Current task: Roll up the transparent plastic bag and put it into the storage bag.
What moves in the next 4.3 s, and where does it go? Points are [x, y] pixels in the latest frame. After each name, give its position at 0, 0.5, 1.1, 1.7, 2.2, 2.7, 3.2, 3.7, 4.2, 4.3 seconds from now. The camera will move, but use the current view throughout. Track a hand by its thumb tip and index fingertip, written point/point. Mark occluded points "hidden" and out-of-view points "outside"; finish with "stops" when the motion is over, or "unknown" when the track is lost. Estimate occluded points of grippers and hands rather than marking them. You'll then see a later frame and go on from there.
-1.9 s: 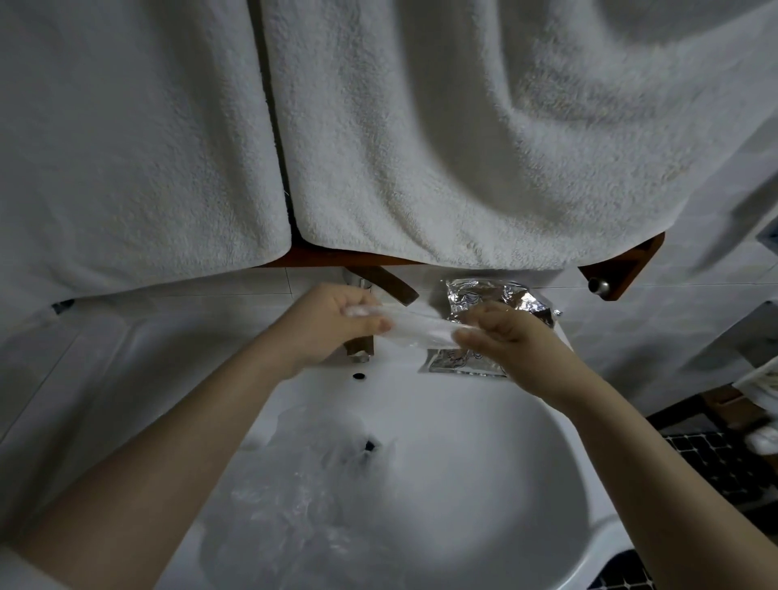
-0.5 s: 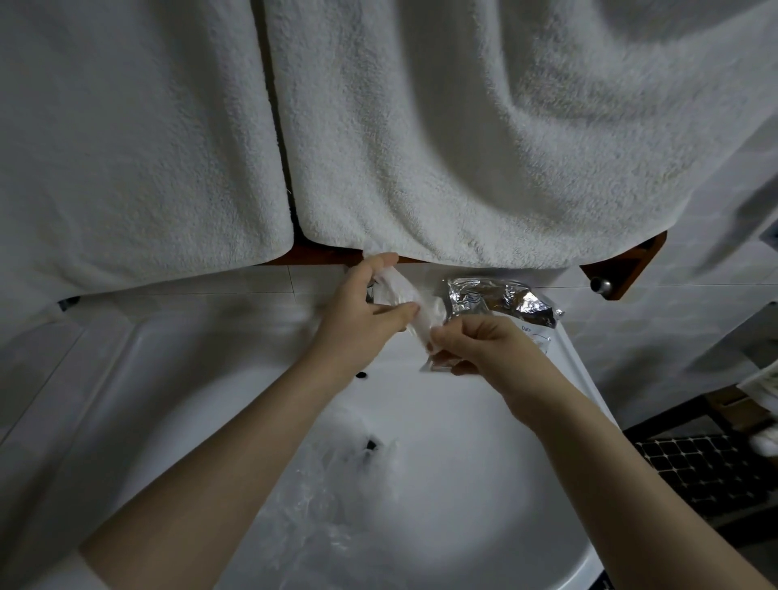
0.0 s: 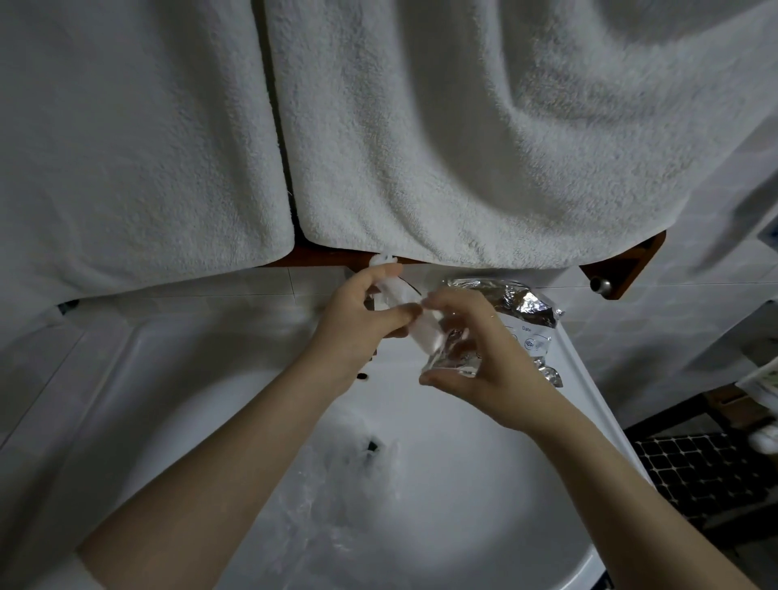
silver foil storage bag: [496, 326] [496, 326] [496, 326] [496, 326] [496, 326] [496, 326] [491, 342] [488, 370] [486, 399] [482, 400]
transparent plastic bag: [410, 307] [405, 304] [413, 314] [423, 325] [471, 308] [489, 330] [499, 314] [502, 292] hidden hidden
left hand: [420, 301]/[408, 259] [416, 303]/[418, 273] [416, 310]/[430, 300] [417, 315]/[426, 303] [474, 314]/[479, 307] [502, 329]/[475, 313] [460, 293]/[450, 294] [453, 335]/[456, 339] [463, 346]/[475, 344] [461, 346]/[473, 346]
right hand: [417, 366]/[424, 310] [421, 331]/[419, 334] [411, 318]/[427, 309] [413, 335]/[413, 336] [469, 304]/[471, 296] [485, 344]/[486, 348] [497, 312]/[497, 322] [504, 293]/[514, 302] [492, 366]/[481, 374] [486, 373]/[480, 382]

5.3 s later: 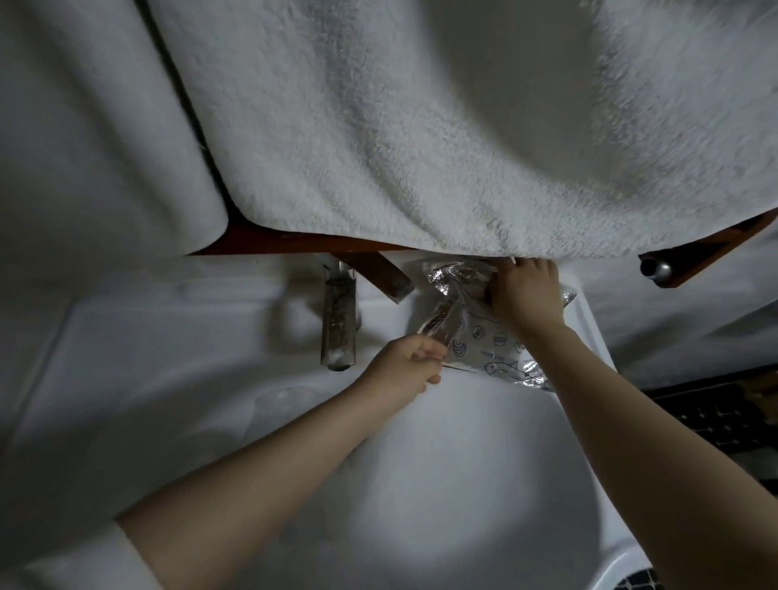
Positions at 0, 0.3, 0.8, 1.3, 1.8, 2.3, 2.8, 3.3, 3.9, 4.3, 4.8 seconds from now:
silver foil storage bag: [489, 326] [481, 328] [465, 341] stops
transparent plastic bag: hidden hidden hidden [339, 453] [330, 421] [309, 412] [255, 401] [261, 386] [243, 433] [257, 382] [252, 362]
left hand: [438, 357]/[449, 350] [416, 390]/[425, 386] [319, 400]/[332, 399] [309, 486]/[321, 419] [276, 393]/[276, 373] [265, 377]/[267, 386] [237, 342]/[258, 343] [256, 388]/[228, 333] [222, 381]/[214, 356] [179, 308]/[188, 307] [119, 269]/[154, 275]
right hand: [496, 282]/[507, 264] [499, 289]/[509, 268] [405, 371]/[401, 362] [366, 430]/[372, 434] [357, 388]/[345, 396] [364, 362]/[358, 384] [214, 411]/[255, 356] [298, 346]/[282, 378] [259, 401]/[317, 423] [339, 303]/[255, 305] [385, 324]/[352, 318]

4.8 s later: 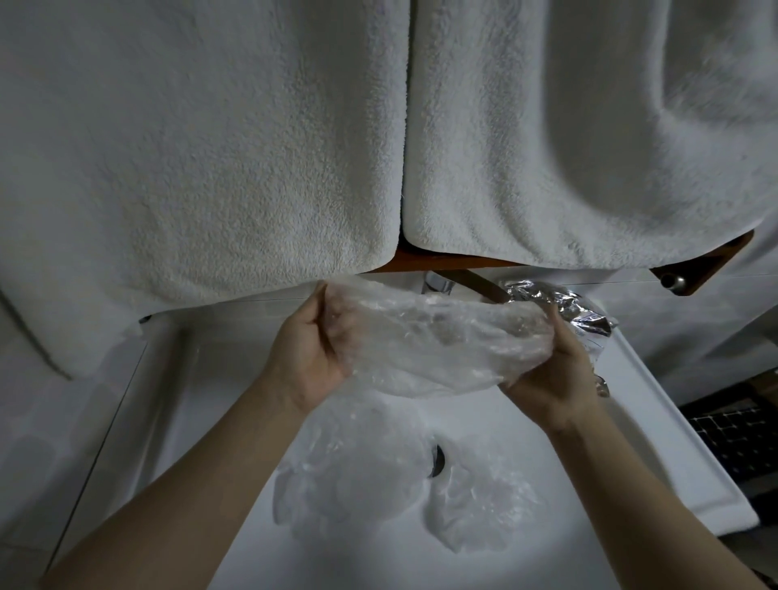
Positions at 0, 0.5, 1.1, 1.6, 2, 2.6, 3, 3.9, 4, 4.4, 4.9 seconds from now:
transparent plastic bag: [435, 338] [428, 334] [470, 296] [553, 314] [551, 331] [514, 327] [521, 328] [526, 317] [522, 326] [518, 329] [530, 371]
left hand: [332, 280]/[361, 281] [372, 294]/[370, 257] [404, 293]/[437, 330] [493, 318]/[514, 312] [543, 347]/[539, 346] [501, 327]/[508, 315] [481, 343]/[496, 338] [490, 328]/[495, 329] [481, 336]/[491, 339] [475, 318]/[481, 325] [461, 347]/[479, 345]
right hand: [537, 301]/[505, 303] [509, 312]/[468, 307] [508, 330]/[458, 288] [527, 430]/[485, 369] [538, 455]/[515, 394] [546, 348]/[527, 342] [557, 345]/[556, 346] [559, 340]/[558, 347] [556, 345]/[559, 352] [555, 351]/[538, 344] [615, 358]/[549, 327]

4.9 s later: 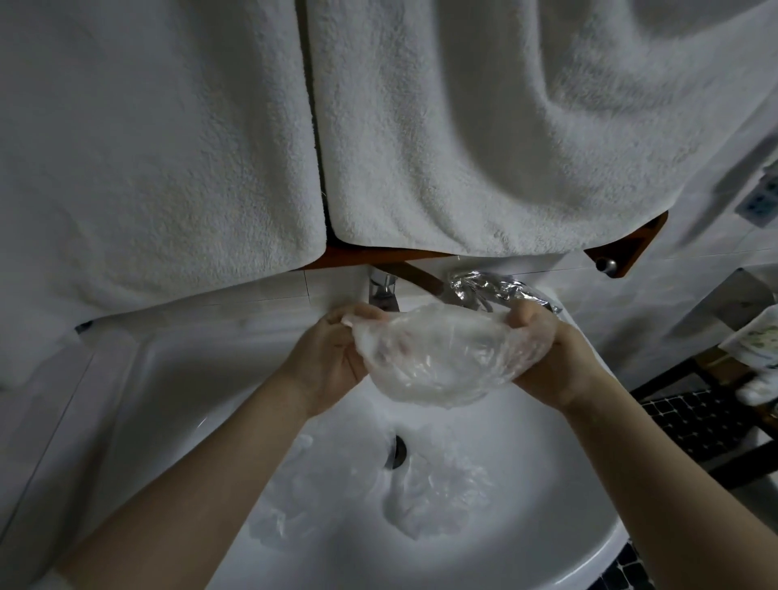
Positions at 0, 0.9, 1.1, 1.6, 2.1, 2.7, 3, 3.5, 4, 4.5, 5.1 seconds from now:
transparent plastic bag: [444, 353] [452, 336] [451, 329] [452, 341] [411, 356] [416, 382] [435, 368] [437, 365] [419, 356] [413, 361] [406, 351]
left hand: [379, 334]/[388, 329] [415, 328]/[419, 312] [417, 328]/[417, 299] [407, 324]/[409, 316] [404, 340]/[390, 332] [400, 359]/[408, 356] [423, 357]/[425, 341] [399, 347]/[406, 340] [391, 341]/[400, 330] [398, 361]/[406, 347] [395, 315]/[396, 333]
right hand: [513, 334]/[473, 312] [490, 331]/[492, 314] [485, 329]/[484, 316] [498, 326]/[499, 326] [419, 323]/[412, 327] [415, 363]/[434, 352] [445, 346]/[447, 331] [474, 352]/[493, 373] [445, 335]/[448, 336] [423, 358]/[437, 340] [423, 372]/[453, 403]

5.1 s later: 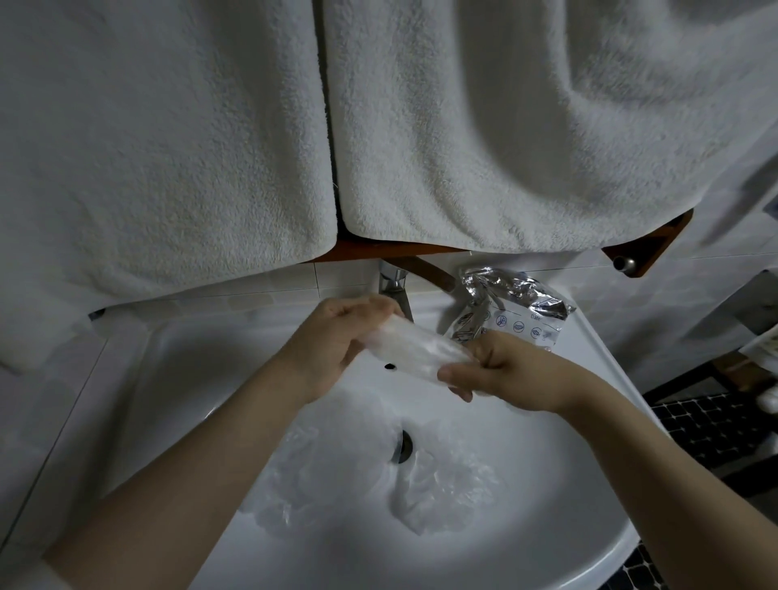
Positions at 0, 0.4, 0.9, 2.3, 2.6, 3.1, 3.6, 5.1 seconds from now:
transparent plastic bag: [416, 348] [414, 334] [410, 317] [432, 295] [456, 289] [463, 287] [451, 295] [496, 295]
left hand: [406, 311]/[406, 329] [381, 296]/[388, 295] [364, 277]/[384, 270] [443, 290]/[401, 225] [464, 297]/[429, 223] [479, 300]/[435, 229] [458, 301]/[447, 241] [501, 301]/[492, 265]
right hand: [432, 370]/[462, 401] [441, 342]/[445, 359] [443, 323]/[447, 331] [462, 350]/[458, 344] [477, 329]/[496, 347] [481, 348]/[488, 297] [475, 319]/[469, 324] [512, 304]/[505, 304]

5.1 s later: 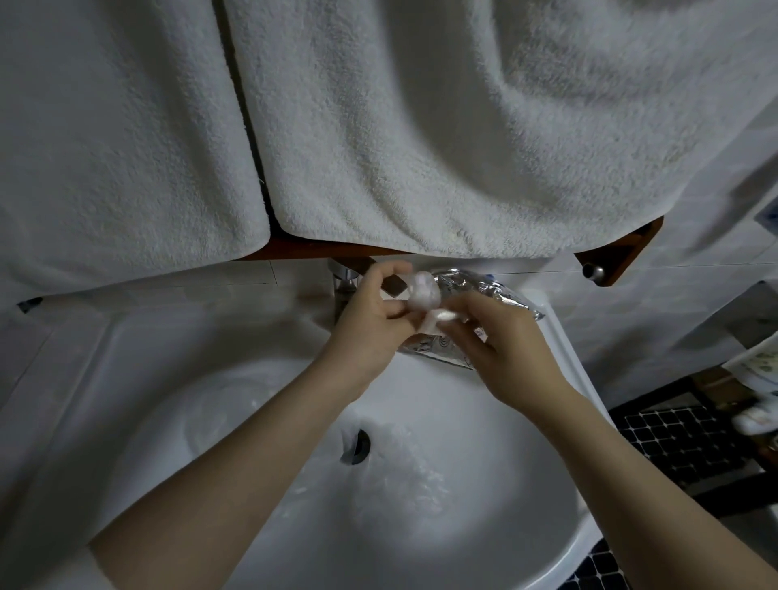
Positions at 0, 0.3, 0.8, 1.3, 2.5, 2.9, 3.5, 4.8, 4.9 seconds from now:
silver foil storage bag: [472, 315] [472, 315] [472, 315] [472, 315] [485, 323] [491, 315] [487, 308] [430, 321] [430, 321]
transparent plastic bag: [427, 304] [456, 317] [473, 324] [494, 297] hidden hidden hidden hidden hidden
transparent plastic bag: [399, 483] [399, 483] [399, 483] [399, 483] [399, 483] [399, 483] [399, 483] [381, 419] [368, 407]
transparent plastic bag: [298, 460] [298, 460] hidden hidden hidden hidden hidden [272, 456] [267, 447]
left hand: [434, 311]/[424, 272] [448, 323]/[473, 307] [477, 343]/[480, 332] [485, 306]/[482, 299] [454, 275]/[446, 281] [426, 281]/[429, 281] [437, 357]/[441, 353] [277, 381]/[266, 395] [270, 374]/[271, 359]
right hand: [438, 316]/[435, 315] [451, 302]/[457, 308] [466, 316]/[469, 323] [498, 294]/[502, 294] [474, 311]/[491, 315] [516, 274]/[511, 277] [483, 297]/[481, 293] [394, 354]/[388, 382] [374, 353]/[370, 368]

